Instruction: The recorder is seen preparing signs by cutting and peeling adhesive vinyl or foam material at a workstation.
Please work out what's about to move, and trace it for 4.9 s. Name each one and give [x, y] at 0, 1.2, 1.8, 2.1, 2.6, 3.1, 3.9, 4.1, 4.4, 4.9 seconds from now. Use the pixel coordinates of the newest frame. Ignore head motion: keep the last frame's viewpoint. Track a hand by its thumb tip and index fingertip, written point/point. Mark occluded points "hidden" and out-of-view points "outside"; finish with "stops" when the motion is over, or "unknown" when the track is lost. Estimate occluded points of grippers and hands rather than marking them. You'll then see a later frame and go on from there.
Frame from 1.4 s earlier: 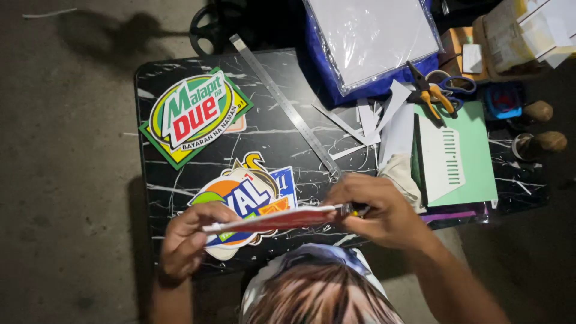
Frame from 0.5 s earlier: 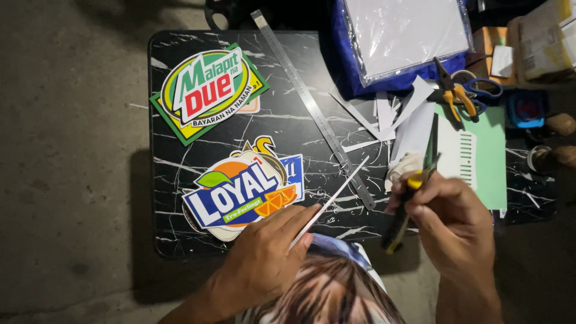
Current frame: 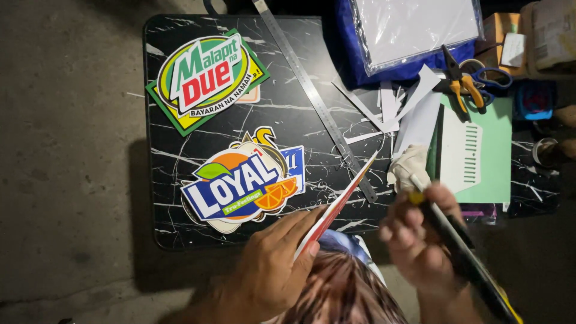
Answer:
yellow and black utility knife: [459, 254] [378, 259] stops
right hand: [439, 255]/[431, 194] [355, 247]/[373, 227] [357, 248]/[376, 232] stops

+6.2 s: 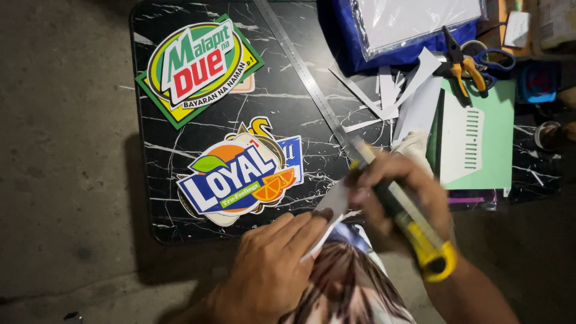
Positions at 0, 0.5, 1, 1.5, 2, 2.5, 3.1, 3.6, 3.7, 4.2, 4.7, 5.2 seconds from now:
red "Mrs. Always Right" foam sign: [331, 209] [296, 207] [306, 208] [290, 225] stops
yellow and black utility knife: [403, 212] [407, 176] [414, 155] [349, 170] [338, 171] [330, 173] [328, 176] [332, 170] [329, 167] [324, 174] [324, 178] [332, 183]
left hand: [314, 253]/[320, 219] [276, 196]/[273, 177] [281, 151]/[292, 162] [294, 166]/[296, 168] [295, 165]/[293, 173] [297, 165]/[294, 172] [295, 166]/[296, 173] [290, 163]/[288, 173] [290, 164]/[290, 172] [290, 165]/[289, 173] [291, 165]/[290, 175] [286, 164]/[288, 171]
right hand: [377, 189]/[373, 182] [425, 176]/[431, 135] [414, 141]/[400, 123] [344, 160]/[332, 165] [331, 168]/[325, 168] [337, 171]/[336, 173] [342, 173]/[348, 174] [341, 161]/[332, 169] [334, 161]/[326, 165] [327, 170]/[326, 177] [329, 172]/[323, 180] [340, 176]/[331, 182]

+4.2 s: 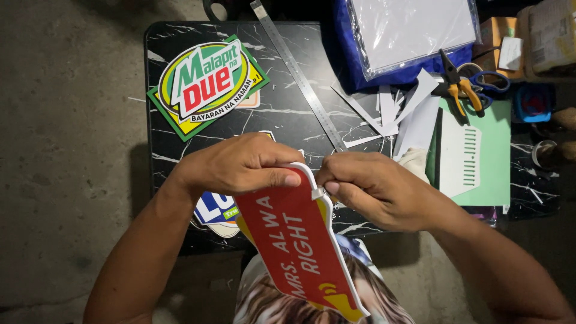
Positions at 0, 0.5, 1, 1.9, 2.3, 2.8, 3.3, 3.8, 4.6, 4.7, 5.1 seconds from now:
yellow and black utility knife: [328, 190] [328, 194] [335, 199] [328, 202] [326, 193] [326, 195] [329, 197] [331, 196] [329, 197] [328, 196] [324, 197]
right hand: [330, 186]/[330, 193] [333, 189]/[326, 196] [343, 193]/[335, 198] [340, 202]/[333, 196] [336, 194]/[323, 188] [343, 197]/[329, 190] [342, 200]/[327, 190] [340, 195]/[329, 190] [339, 201]/[328, 186] stops

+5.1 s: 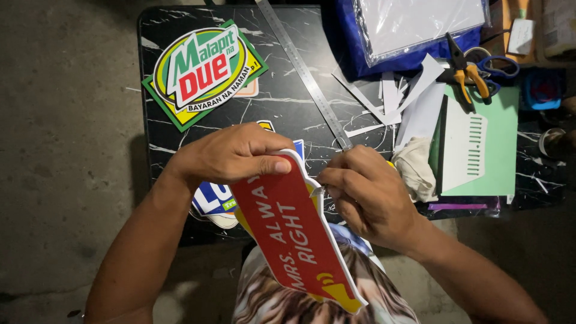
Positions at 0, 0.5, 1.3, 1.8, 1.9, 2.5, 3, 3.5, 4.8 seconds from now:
red "Mrs. Always Right" foam sign: [288, 227] [288, 224] [287, 224] [288, 224] [288, 224] [284, 223] [287, 225] [280, 192] [345, 194]
yellow and black utility knife: [324, 189] [324, 198] [322, 188] [324, 190] [323, 190] [319, 197] [325, 207] [390, 148] [397, 250]
left hand: [287, 166]/[291, 176] [284, 164]/[289, 175] [285, 165]/[288, 177] [284, 164]/[289, 175] [285, 164]/[290, 173] [283, 161]/[288, 171] [286, 166]/[286, 175] [260, 145]/[262, 143] [302, 237]/[308, 214]
right hand: [336, 196]/[323, 176] [336, 202]/[324, 187] [331, 192]/[321, 176] [335, 194]/[326, 178] [335, 192]/[324, 177] [329, 202]/[318, 185] [331, 210]/[320, 195] [391, 159]/[382, 137] [366, 229]/[398, 206]

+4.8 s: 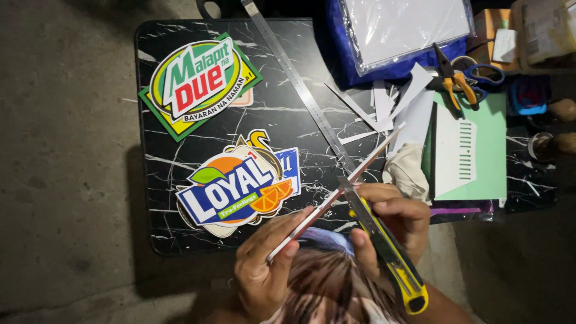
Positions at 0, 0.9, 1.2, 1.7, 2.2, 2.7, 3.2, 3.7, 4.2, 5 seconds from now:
red "Mrs. Always Right" foam sign: [335, 194] [344, 189] [343, 189] [345, 189] [346, 189] [347, 188] [337, 183] [279, 193] [268, 209] [282, 199]
yellow and black utility knife: [385, 247] [387, 249] [385, 250] [381, 255] [379, 260] [378, 264] [379, 248] [425, 193] [366, 167] [311, 170]
left hand: [294, 238]/[300, 215] [309, 248]/[312, 220] [311, 247]/[312, 220] [310, 245]/[313, 220] [310, 245]/[313, 219] [309, 244]/[314, 221] [303, 230]/[307, 209] [242, 189]/[239, 180] [242, 167]/[248, 166] [266, 155]/[272, 158]
right hand: [355, 227]/[385, 204] [362, 235]/[389, 215] [359, 236]/[388, 217] [357, 244]/[383, 223] [355, 247]/[380, 227] [352, 249]/[376, 227] [353, 236]/[368, 211] [401, 175]/[409, 162] [360, 182]/[355, 151] [312, 167]/[301, 162]

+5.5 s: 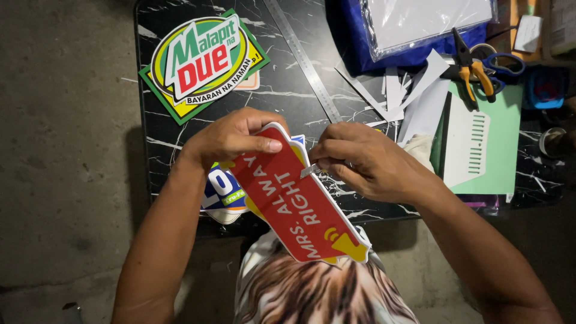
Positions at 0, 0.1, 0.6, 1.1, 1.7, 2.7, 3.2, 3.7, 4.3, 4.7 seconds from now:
yellow and black utility knife: [320, 167] [319, 168] [317, 171] [318, 174] [318, 171] [320, 181] [325, 189] [330, 197] [340, 208] [348, 216]
right hand: [331, 168]/[315, 158] [328, 170]/[316, 161] [329, 170]/[316, 164] [332, 174]/[318, 168] [330, 173]/[317, 167] [335, 181]/[320, 175] [342, 191]/[329, 186] [344, 198]/[338, 194] [356, 210]/[353, 208] [361, 216]/[341, 211]

